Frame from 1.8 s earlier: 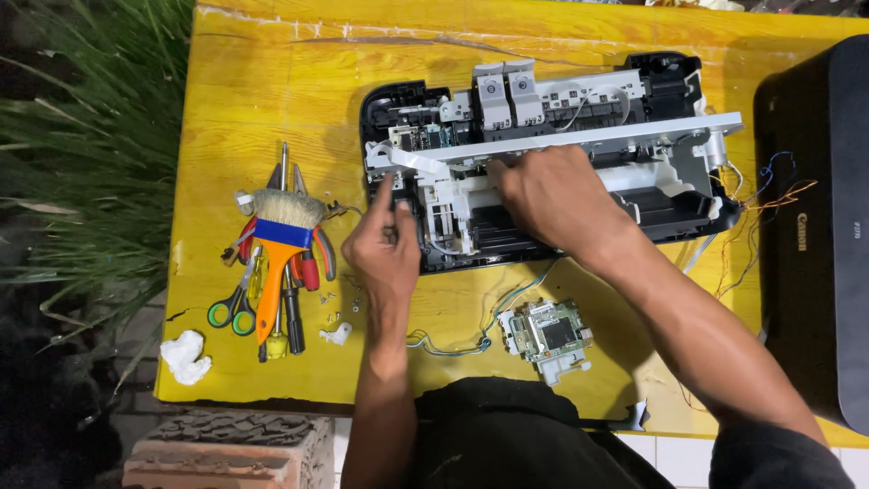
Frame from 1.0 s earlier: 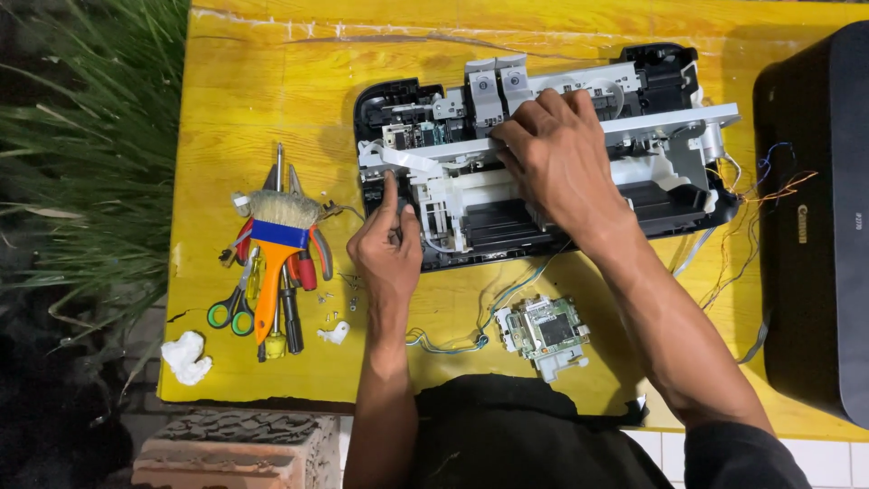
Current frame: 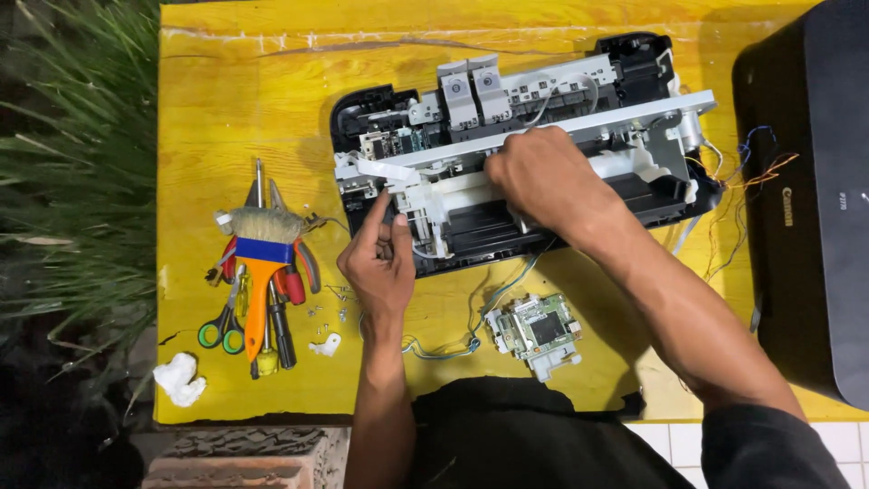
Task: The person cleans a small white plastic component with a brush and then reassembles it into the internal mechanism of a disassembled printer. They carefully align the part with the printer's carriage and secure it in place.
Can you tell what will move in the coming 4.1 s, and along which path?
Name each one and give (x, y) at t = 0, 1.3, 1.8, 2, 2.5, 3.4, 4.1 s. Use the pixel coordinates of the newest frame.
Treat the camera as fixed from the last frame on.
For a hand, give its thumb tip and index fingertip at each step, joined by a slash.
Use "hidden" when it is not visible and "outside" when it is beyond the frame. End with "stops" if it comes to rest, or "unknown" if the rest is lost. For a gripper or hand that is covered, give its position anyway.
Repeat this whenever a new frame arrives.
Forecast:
white plastic roller shaft: (466, 182) (501, 174) (503, 171) (497, 172) (493, 176) (495, 174) (501, 174)
left hand: (394, 221)/(385, 195) (444, 192)/(441, 202) (442, 186)/(443, 193) (434, 196)/(434, 205) (448, 203)/(442, 218) (444, 180)/(443, 184) (451, 188)/(452, 195)
right hand: (514, 186)/(515, 190) (583, 163)/(575, 154) (575, 180)/(564, 168) (576, 174)/(563, 163) (573, 174)/(555, 161) (574, 175)/(559, 163) (571, 183)/(552, 171)

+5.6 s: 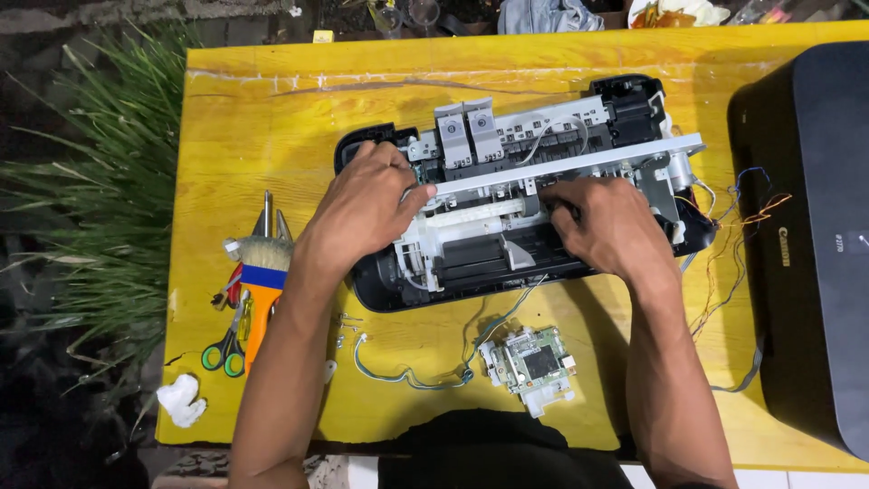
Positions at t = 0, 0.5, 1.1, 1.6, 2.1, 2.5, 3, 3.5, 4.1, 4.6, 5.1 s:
white plastic roller shaft: (483, 212) (479, 208) (483, 216) (485, 216) (482, 219) (480, 224) (481, 222) (476, 225) (471, 233) (448, 253) (449, 248)
left hand: (425, 188)/(411, 195) (420, 243)/(414, 248) (429, 246)/(415, 237) (429, 244)/(415, 230) (425, 242)/(416, 229) (431, 244)/(417, 228) (429, 245)/(416, 232) (419, 232)/(414, 219) (415, 232)/(408, 252) (394, 233)/(409, 234) (388, 234)/(412, 228)
right hand: (563, 220)/(549, 211) (562, 220)/(548, 207) (563, 220)/(549, 214) (562, 224)/(550, 220) (561, 218)/(546, 212) (550, 229)/(543, 217) (544, 223)/(548, 214) (542, 226)/(549, 211) (522, 220)/(546, 211) (504, 227)/(509, 210) (521, 226)/(528, 223)

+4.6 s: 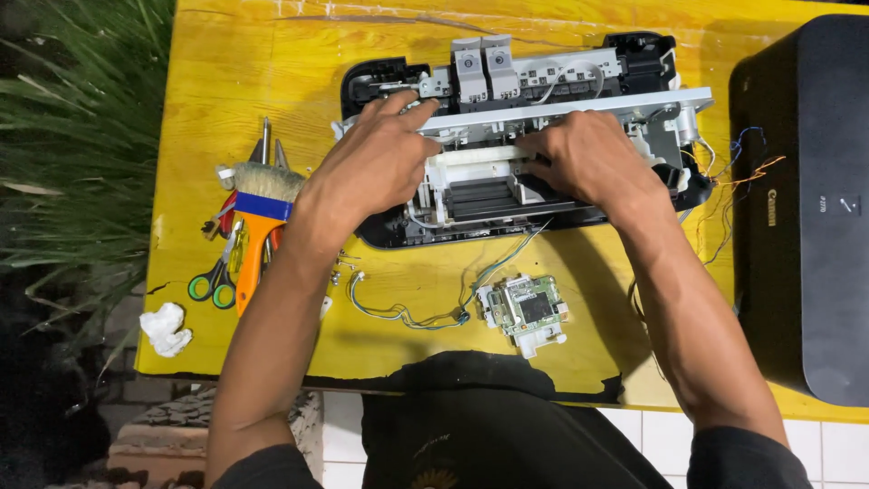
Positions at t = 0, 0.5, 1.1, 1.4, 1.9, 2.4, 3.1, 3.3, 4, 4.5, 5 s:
white plastic roller shaft: (482, 155) (484, 150) (528, 139) (541, 131) (559, 132) (554, 119) (572, 108) (597, 99) stops
left hand: (407, 162)/(421, 165) (402, 160)/(427, 156) (461, 162)/(458, 171) (467, 154)/(465, 159) (452, 151)/(456, 175) (443, 175)/(444, 191) (482, 158)/(483, 146) (515, 135)/(528, 119) (579, 111)/(622, 95) (559, 126)/(622, 92) (556, 112)/(616, 86)
right hand: (518, 164)/(524, 149) (533, 168)/(539, 165) (588, 104)/(599, 100) (615, 108)/(616, 107) (651, 143)/(628, 115) (617, 155)/(596, 135) (618, 168)/(602, 159) (624, 168)/(603, 153) (690, 160)/(664, 153) stops

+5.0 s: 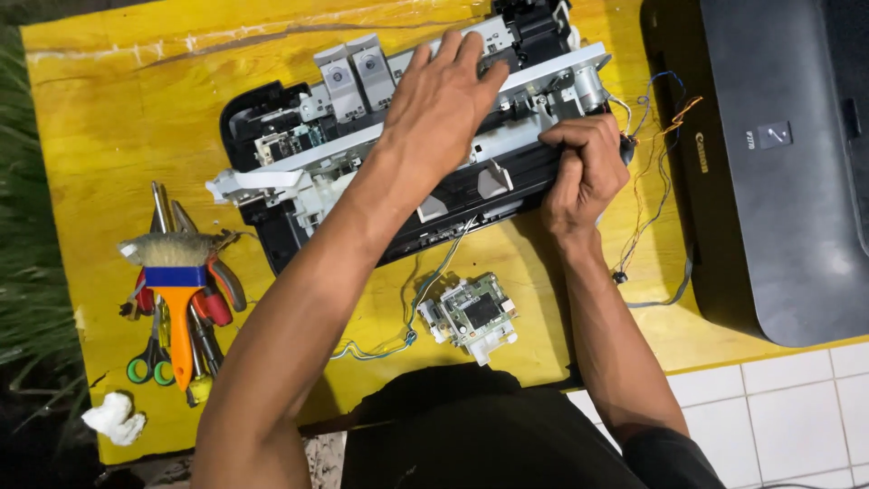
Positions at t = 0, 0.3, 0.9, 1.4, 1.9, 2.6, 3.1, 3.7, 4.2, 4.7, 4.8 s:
white plastic roller shaft: (349, 181) (349, 181) (349, 181) (349, 181) (349, 181) (311, 180) (337, 182) (353, 171) stops
left hand: (440, 110)/(495, 67) (449, 114)/(499, 66) (505, 186)/(482, 173) (480, 214)/(480, 178) (471, 202)/(486, 174) (473, 209)/(480, 176) (477, 219)/(473, 178) (467, 224)/(436, 154) (440, 220)/(431, 150) (449, 231)/(439, 173) (437, 199)/(435, 157)
right hand: (579, 144)/(547, 142) (577, 144)/(546, 141) (571, 140)/(541, 136) (570, 140)/(541, 136) (550, 136)/(526, 125) (496, 162)/(476, 153) (501, 171)/(476, 160) (498, 177)/(473, 168) (512, 173)/(466, 163) (528, 168)/(461, 155) (530, 167)/(460, 155)

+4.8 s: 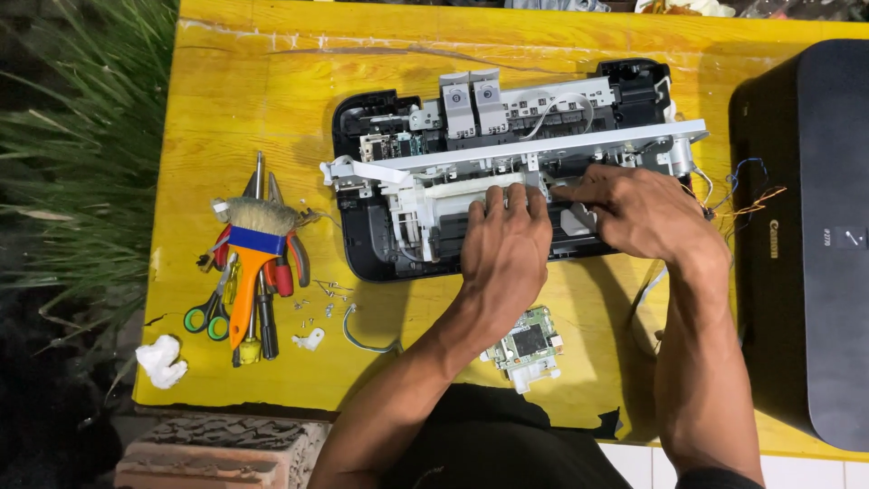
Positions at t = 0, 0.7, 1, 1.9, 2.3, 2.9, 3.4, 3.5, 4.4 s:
left hand: (525, 225)/(530, 188) (523, 225)/(533, 185) (514, 227)/(529, 184) (540, 255)/(529, 185) (541, 257)/(532, 188) (411, 144)/(398, 129) (421, 149)/(417, 151) (423, 148)/(418, 148) (423, 185)/(423, 143)
right hand: (622, 216)/(554, 191) (619, 221)/(551, 185) (618, 218)/(553, 182) (597, 217)/(561, 197) (600, 213)/(558, 198) (489, 149)/(469, 141) (439, 149)/(435, 160) stops

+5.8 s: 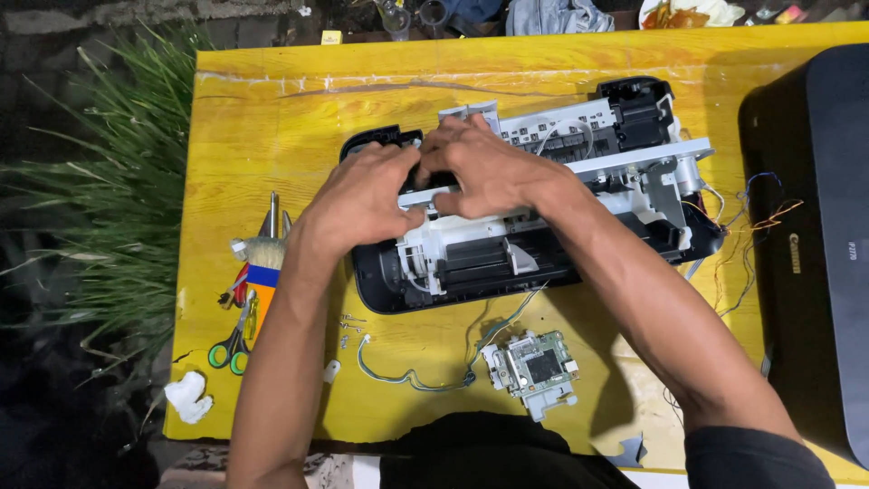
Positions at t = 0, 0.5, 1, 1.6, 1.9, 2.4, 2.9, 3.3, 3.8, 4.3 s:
white plastic roller shaft: (475, 220) (475, 220) (475, 220) (475, 220) (475, 220) (475, 220) (456, 219) (447, 242) stops
left hand: (424, 216)/(420, 170) (391, 205)/(395, 164) (353, 249)/(345, 222) (371, 253)/(367, 226) (374, 253)/(371, 227) (386, 258)/(386, 235) (391, 259)/(386, 236) (417, 277)/(416, 252) (390, 338)/(388, 320) (367, 339)/(366, 324)
right hand: (429, 202)/(425, 186) (429, 221)/(429, 198) (421, 223)/(414, 205) (425, 222)/(427, 205) (431, 223)/(430, 205) (460, 224)/(454, 218) (477, 255)/(435, 232) (455, 274)/(438, 244) (383, 362)/(368, 346) (390, 359)/(373, 340)

